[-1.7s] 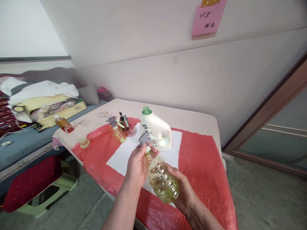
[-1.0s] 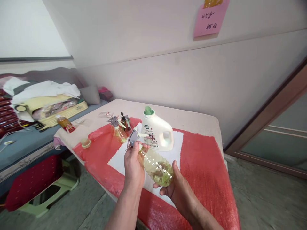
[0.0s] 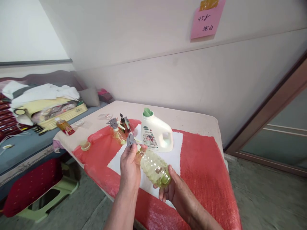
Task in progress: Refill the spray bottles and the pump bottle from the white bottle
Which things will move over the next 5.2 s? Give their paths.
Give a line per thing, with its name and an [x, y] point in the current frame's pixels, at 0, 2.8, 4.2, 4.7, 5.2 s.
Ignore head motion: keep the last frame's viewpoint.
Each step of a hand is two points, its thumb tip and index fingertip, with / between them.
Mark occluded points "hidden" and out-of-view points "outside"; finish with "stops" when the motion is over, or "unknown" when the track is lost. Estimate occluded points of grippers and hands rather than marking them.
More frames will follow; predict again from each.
yellow ribbed spray bottle with grey trigger: [153, 167] [189, 134] stops
yellow ribbed spray bottle: [120, 136] [134, 163] [148, 196] [158, 170] [146, 171]
grey spray head with yellow trigger: [114, 123] [135, 144] [148, 156] [73, 151] [78, 149]
left hand: [136, 142]/[139, 144] [117, 142]/[123, 145] [169, 164]/[173, 174] [86, 148]/[92, 149] [89, 146]/[96, 148]
right hand: [168, 164]/[156, 172] [140, 170]/[146, 159] unknown

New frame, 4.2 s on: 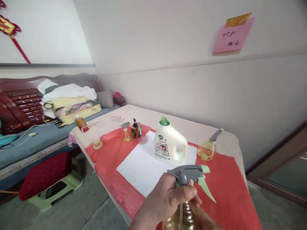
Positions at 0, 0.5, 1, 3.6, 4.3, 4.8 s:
yellow ribbed spray bottle: [180, 218] [174, 185] [160, 183] stops
grey spray head with yellow trigger: [188, 174] [96, 151] [100, 149] [112, 147] stops
white jug with green spout: [170, 143] [170, 143] [170, 143] [231, 177] stops
left hand: [193, 183]/[198, 195] [107, 149]/[112, 151] [109, 147]/[114, 150] [119, 146]/[122, 150] stops

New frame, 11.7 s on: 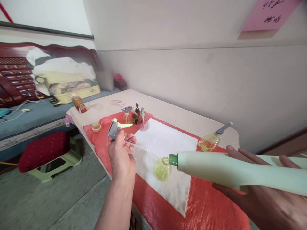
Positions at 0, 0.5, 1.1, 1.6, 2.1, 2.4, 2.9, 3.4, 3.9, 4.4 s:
yellow ribbed spray bottle: [163, 169] [163, 169] [163, 169] [162, 169] [171, 175] [173, 173] [185, 173] [175, 172] [171, 169] [171, 175]
grey spray head with yellow trigger: [114, 130] [114, 130] [117, 129] [124, 129] [124, 130] [134, 131] [155, 136] [142, 135] [138, 132] [140, 135]
left hand: [124, 130]/[126, 134] [121, 129]/[123, 133] [119, 128]/[122, 133] [126, 130]/[128, 133] [131, 130]/[133, 132] [147, 133]/[147, 136] [174, 143]/[177, 148] [164, 140]/[165, 146] [163, 138]/[163, 143] [170, 141]/[165, 142]

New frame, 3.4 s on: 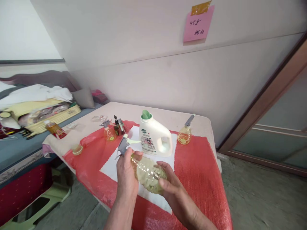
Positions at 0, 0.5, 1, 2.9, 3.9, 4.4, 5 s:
yellow ribbed spray bottle: [149, 174] [146, 172] [147, 178] [200, 138] stops
grey spray head with yellow trigger: [124, 146] [118, 145] [120, 147] [206, 123] stops
pink translucent spray bottle: [125, 132] [125, 132] [125, 132] hidden [159, 187] [146, 190] [150, 190]
grey spray head with pale green trigger: [120, 123] [120, 123] [120, 123] hidden [150, 150] [129, 151] [141, 158]
left hand: [132, 147]/[135, 152] [130, 146]/[133, 150] [135, 147]/[135, 149] [109, 144]/[112, 146] [153, 155]/[157, 157] [144, 160]/[144, 166] [160, 162]/[158, 165]
right hand: [162, 177]/[156, 166] [161, 180]/[155, 164] [166, 184]/[154, 174] unknown

